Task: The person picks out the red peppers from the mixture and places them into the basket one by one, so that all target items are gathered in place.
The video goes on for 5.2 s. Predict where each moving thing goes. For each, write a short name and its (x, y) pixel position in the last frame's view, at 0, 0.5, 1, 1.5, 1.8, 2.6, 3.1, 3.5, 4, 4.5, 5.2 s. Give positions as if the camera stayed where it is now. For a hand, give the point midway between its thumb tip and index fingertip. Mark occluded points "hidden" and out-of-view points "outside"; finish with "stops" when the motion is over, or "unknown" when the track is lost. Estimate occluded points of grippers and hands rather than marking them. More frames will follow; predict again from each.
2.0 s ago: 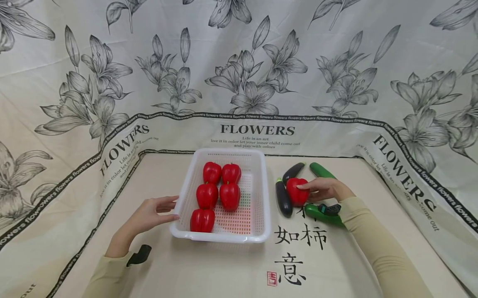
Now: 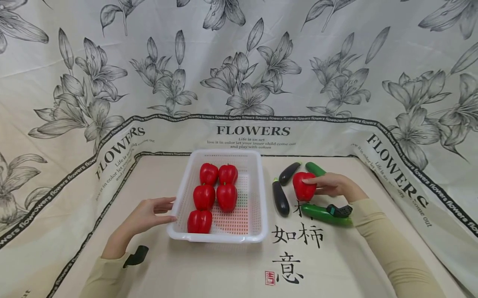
red bell pepper: (304, 186) (302, 185) (293, 184) (283, 184) (278, 182) (265, 182) (255, 184) (247, 186) (237, 189) (229, 194) (224, 202)
right hand: (312, 181) (310, 180) (300, 179) (290, 180) (285, 179) (271, 178) (260, 179) (252, 180) (243, 184) (236, 190) (230, 197)

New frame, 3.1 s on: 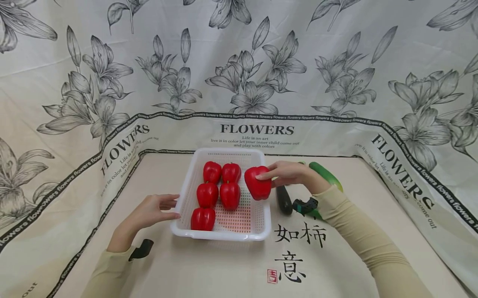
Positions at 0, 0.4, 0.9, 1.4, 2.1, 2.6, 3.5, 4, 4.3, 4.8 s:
red bell pepper: (258, 183) (250, 185) (240, 187) (232, 192) (227, 200) (228, 209) (229, 219) stops
right hand: (264, 178) (255, 179) (246, 182) (239, 188) (234, 195) (234, 200) (242, 212) (244, 213) (244, 216) (246, 212)

